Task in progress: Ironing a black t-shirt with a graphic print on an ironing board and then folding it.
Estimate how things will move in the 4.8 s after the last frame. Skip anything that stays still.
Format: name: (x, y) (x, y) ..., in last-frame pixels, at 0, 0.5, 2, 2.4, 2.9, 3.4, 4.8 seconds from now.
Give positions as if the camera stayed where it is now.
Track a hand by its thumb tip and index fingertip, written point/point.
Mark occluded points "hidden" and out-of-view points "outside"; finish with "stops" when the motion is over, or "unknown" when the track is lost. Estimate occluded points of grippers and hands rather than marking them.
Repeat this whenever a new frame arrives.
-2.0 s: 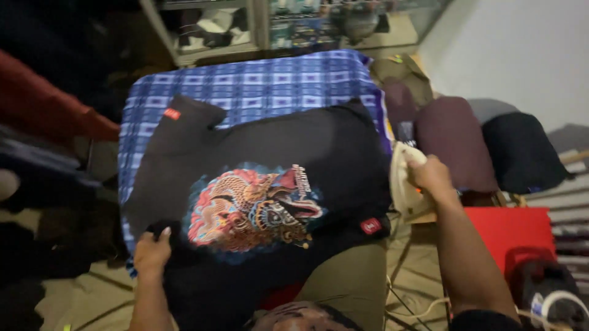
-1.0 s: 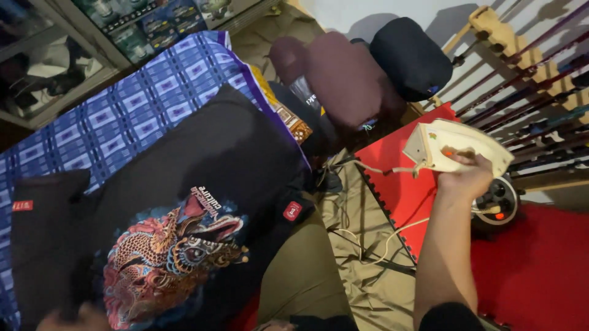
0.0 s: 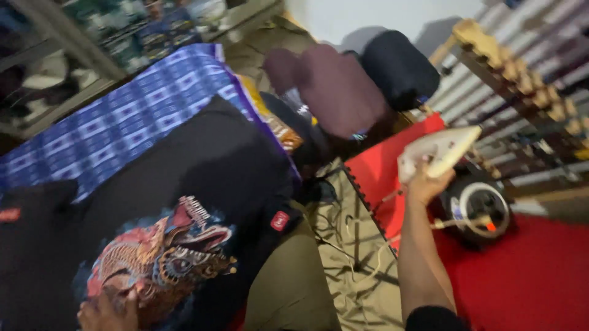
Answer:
black t-shirt with graphic print: (152, 246) (152, 246) (69, 174) (84, 191) (83, 223) (96, 239) (111, 227)
cream electric iron: (438, 154) (421, 172) hidden hidden (401, 187) (401, 187) hidden
left hand: (139, 287)/(109, 287) (68, 302)/(52, 306) (51, 194)/(32, 187) (73, 322)/outside outside outside outside
right hand: (427, 159)/(443, 165) (416, 174)/(440, 178) (143, 156)/(138, 135) (231, 134)/(245, 119) (259, 168)/(265, 158) (280, 188)/(285, 185) (257, 176)/(260, 155)

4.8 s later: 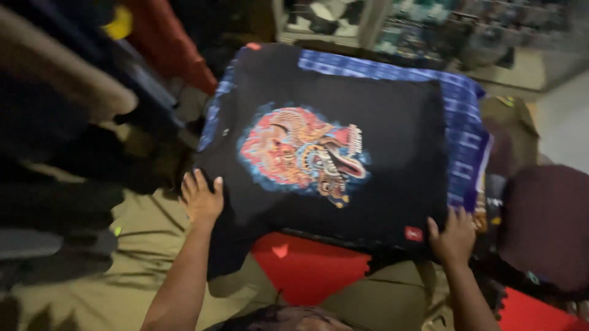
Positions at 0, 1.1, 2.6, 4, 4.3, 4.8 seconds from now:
black t-shirt with graphic print: (318, 154) (314, 169) (331, 138) (321, 130) (317, 131) (323, 130)
left hand: (219, 180)/(196, 173) (228, 87)/(232, 83) outside (200, 201)/(192, 203) (264, 197)/(259, 183) (282, 194)/(291, 184)
right hand: (429, 219)/(450, 208) (412, 102)/(416, 88) (397, 104)/(405, 92) (435, 216)/(447, 214) (441, 217)/(447, 217) (443, 224)/(451, 214)

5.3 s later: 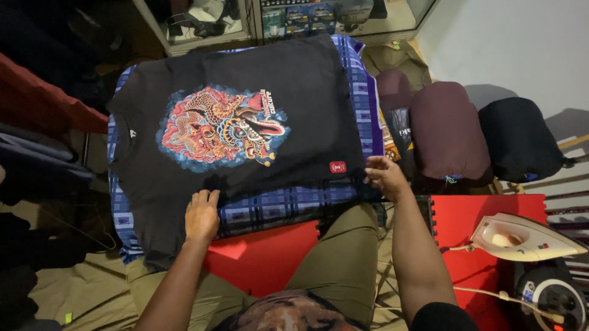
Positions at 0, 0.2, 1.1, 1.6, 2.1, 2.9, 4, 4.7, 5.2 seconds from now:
cream electric iron: (523, 239) (523, 239) (523, 239) (523, 239) (522, 233) (267, 143) (305, 140) (347, 128) (344, 135)
left hand: (210, 206)/(217, 192) (210, 207)/(216, 193) (260, 172)/(255, 155) (275, 192)/(264, 170) (278, 203)/(273, 186) (228, 151)/(213, 137) (233, 162)/(212, 150) (231, 161)/(209, 146) (233, 164)/(212, 152)
right hand: (364, 170)/(368, 159) (359, 173)/(365, 158) (329, 176)/(338, 156) (480, 226)/(509, 257) (511, 226)/(525, 243) (258, 126)/(274, 126) (299, 119)/(314, 119) (338, 106)/(354, 108) (338, 110)/(354, 114)

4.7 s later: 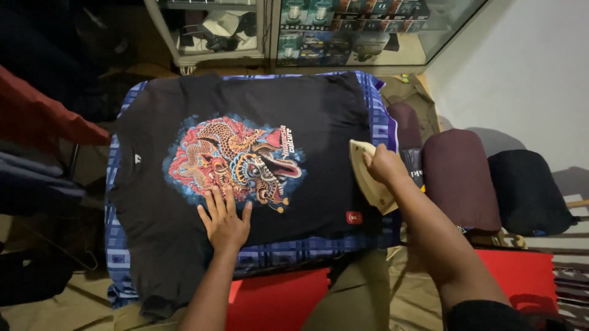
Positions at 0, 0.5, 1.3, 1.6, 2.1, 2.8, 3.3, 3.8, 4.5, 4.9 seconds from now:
cream electric iron: (373, 177) (368, 183) (341, 198) (352, 220) (365, 236) (290, 208) (291, 235) (306, 248) (294, 184) (382, 174)
left hand: (251, 204)/(229, 186) (251, 206)/(229, 190) (213, 228)/(191, 214) (213, 228)/(190, 216) (193, 238)/(169, 227) (211, 235)/(193, 222) (202, 243)/(184, 230) stops
right hand: (364, 152)/(380, 155) (364, 156)/(378, 160) (333, 185)/(345, 176) (346, 224)/(351, 207) (354, 241)/(364, 226) (273, 197)/(292, 187) (283, 237)/(293, 223) (297, 240)/(305, 228) (283, 160)/(299, 157) (375, 144)/(391, 149)

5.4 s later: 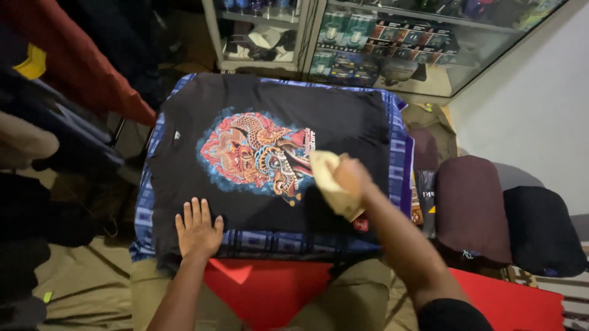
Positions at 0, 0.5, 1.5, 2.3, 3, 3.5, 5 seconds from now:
cream electric iron: (335, 186) (379, 161) (383, 172) (344, 182) (372, 167) (383, 165) (225, 193)
left hand: (219, 217)/(203, 203) (219, 219)/(202, 201) (219, 222)/(203, 203) (219, 218)/(203, 202) (218, 219)/(203, 203) (217, 219)/(202, 203) (157, 216)/(155, 219)
right hand: (330, 163)/(347, 166) (378, 132)/(390, 140) (375, 152)/(390, 153) (340, 172)/(355, 165) (367, 144)/(384, 147) (378, 139)/(392, 144) (204, 186)/(224, 177)

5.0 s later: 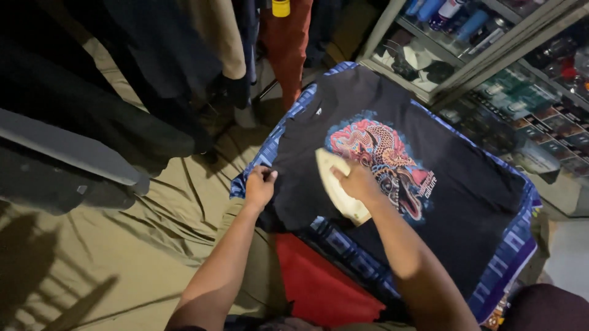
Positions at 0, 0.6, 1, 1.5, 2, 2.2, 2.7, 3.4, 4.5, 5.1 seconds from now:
cream electric iron: (342, 187) (322, 181) (311, 172) (328, 163) (323, 158) (318, 155) (309, 152) (301, 142) (291, 153) (286, 151)
left hand: (274, 170)/(268, 170) (272, 170)/(272, 172) (271, 173)/(270, 176) (290, 127)/(291, 122) (276, 121)/(271, 112) (283, 143)/(273, 151) (269, 159)/(264, 157) (264, 160)/(265, 165) (261, 167)/(261, 171) (258, 169)/(257, 173)
right hand: (331, 171)/(346, 171) (309, 167)/(322, 164) (299, 151)/(314, 151) (315, 142)/(332, 150) (316, 138)/(331, 142) (307, 134)/(324, 138) (297, 134)/(313, 136) (288, 120)/(305, 125) (278, 143)/(293, 139) (271, 142)/(287, 138)

